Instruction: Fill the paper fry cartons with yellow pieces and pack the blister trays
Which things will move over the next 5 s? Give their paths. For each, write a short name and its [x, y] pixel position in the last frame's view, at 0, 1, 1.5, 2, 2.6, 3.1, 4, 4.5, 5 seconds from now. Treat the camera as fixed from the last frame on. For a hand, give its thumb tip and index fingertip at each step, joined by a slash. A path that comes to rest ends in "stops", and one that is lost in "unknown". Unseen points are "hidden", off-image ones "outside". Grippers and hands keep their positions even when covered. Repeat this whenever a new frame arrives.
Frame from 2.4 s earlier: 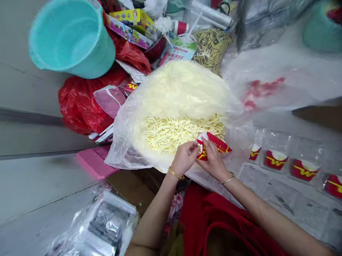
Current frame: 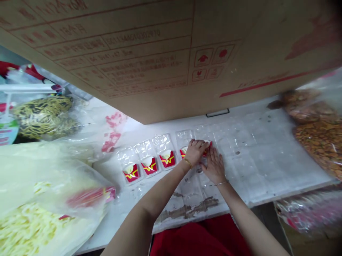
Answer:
red paper fry carton: hidden hidden [55, 227] [18, 254] outside outside outside outside outside
stack of red paper fry cartons: [88, 198] [88, 198] [93, 205] [76, 217] stops
left hand: [205, 152]/[208, 146] [67, 238]/[67, 227] [57, 231]/[53, 232] outside [7, 240]/[5, 240] outside outside outside outside
right hand: [201, 162]/[208, 149] [143, 221]/[139, 209] [57, 239]/[54, 217] outside/[36, 230] outside/[36, 240] outside/[4, 249] outside outside outside

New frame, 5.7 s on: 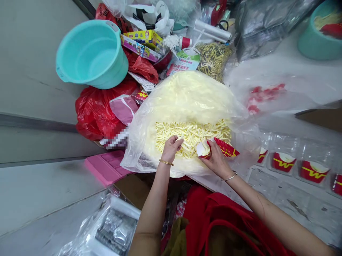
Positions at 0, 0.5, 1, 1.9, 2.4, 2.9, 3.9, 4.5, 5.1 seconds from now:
red paper fry carton: [204, 149] [195, 148] [198, 149] [198, 150] [202, 148] [207, 145] [211, 140] [204, 144] [200, 142]
left hand: [183, 140]/[178, 141] [189, 144]/[186, 145] [192, 145]/[190, 145] [194, 146]/[193, 148] [206, 153]/[206, 155] [190, 133]/[188, 129] [206, 140]/[211, 137] [177, 135]/[178, 134] [208, 154]/[209, 149]
right hand: [201, 157]/[207, 141] [194, 155]/[198, 139] [196, 156]/[199, 140] [196, 156]/[198, 142] [203, 155]/[201, 142] [204, 151]/[211, 137] [205, 144]/[212, 129] [201, 151]/[207, 135] [207, 150]/[204, 137]

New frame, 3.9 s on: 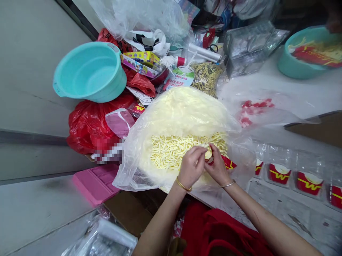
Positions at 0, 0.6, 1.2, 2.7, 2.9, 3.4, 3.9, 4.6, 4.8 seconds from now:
red paper fry carton: [208, 154] [202, 157] [198, 155] outside outside outside hidden hidden hidden
left hand: [204, 154]/[209, 151] [175, 147]/[175, 147] [206, 168]/[207, 163] outside outside outside [286, 175]/[277, 167] [214, 161]/[211, 159] [206, 158]/[205, 160]
right hand: [203, 157]/[210, 142] [199, 164]/[205, 148] [205, 163]/[202, 150] outside outside outside unknown

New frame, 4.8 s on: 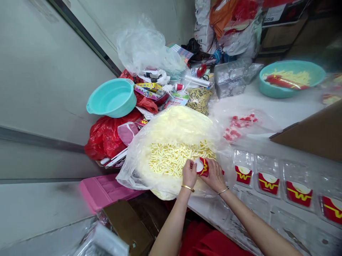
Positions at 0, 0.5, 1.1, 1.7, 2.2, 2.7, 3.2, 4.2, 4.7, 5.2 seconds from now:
red paper fry carton: [201, 167] [200, 174] [195, 171] [195, 173] [198, 171] [198, 169] [195, 168] [191, 164] [194, 169] [196, 168]
left hand: [195, 163]/[194, 166] [185, 164]/[181, 158] [178, 159]/[176, 160] [193, 172]/[194, 166] [187, 163]/[182, 164] [180, 161]/[177, 164] [177, 162]/[174, 165] [186, 164]/[182, 166] [191, 168]/[191, 165] [180, 162]/[183, 156]
right hand: [201, 172]/[206, 158] [195, 183]/[203, 165] [194, 178]/[197, 161] [194, 178]/[193, 163] [197, 179]/[201, 162] [197, 177]/[201, 160] [195, 175]/[197, 159] [193, 172]/[193, 156] [195, 176]/[194, 159] [197, 177]/[198, 160]

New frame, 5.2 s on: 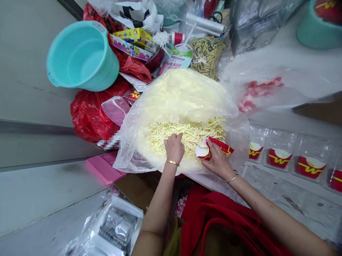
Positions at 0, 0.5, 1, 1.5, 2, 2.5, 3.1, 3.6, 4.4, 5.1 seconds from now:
red paper fry carton: [203, 150] [201, 149] [200, 150] [204, 150] [206, 148] [198, 148] [203, 148] [203, 148] [229, 181] [232, 184]
left hand: [183, 143]/[187, 136] [182, 139]/[179, 142] [198, 149]/[196, 149] [193, 143]/[193, 142] [182, 135]/[179, 135] [186, 141]/[182, 139] [204, 153]/[206, 148] [211, 164]/[214, 157] [229, 189]/[230, 190] [230, 186]/[231, 184]
right hand: [204, 159]/[206, 141] [201, 156]/[204, 139] [200, 157]/[200, 140] [204, 159]/[207, 143] [205, 157]/[210, 140] [199, 156]/[201, 139] [203, 156]/[205, 140] [209, 161]/[207, 148] [241, 178]/[235, 169] [242, 176]/[235, 168]

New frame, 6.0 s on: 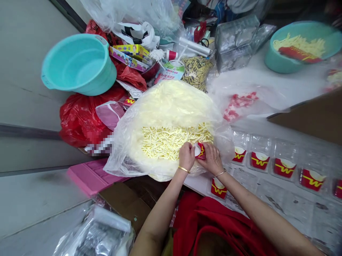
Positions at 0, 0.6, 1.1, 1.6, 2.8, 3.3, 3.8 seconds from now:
red paper fry carton: [199, 151] [200, 152] [197, 152] [187, 153] [193, 152] [189, 153] [193, 153]
left hand: [193, 146]/[191, 148] [180, 137]/[182, 130] [173, 142]/[172, 143] [179, 152]/[178, 151] [177, 143]/[173, 147] [186, 151]/[186, 149] [192, 152]/[192, 153]
right hand: [199, 157]/[203, 143] [196, 158]/[203, 142] [192, 159]/[200, 142] [186, 160]/[189, 143] [190, 158]/[195, 142] [188, 160]/[189, 144] [192, 159]/[192, 145]

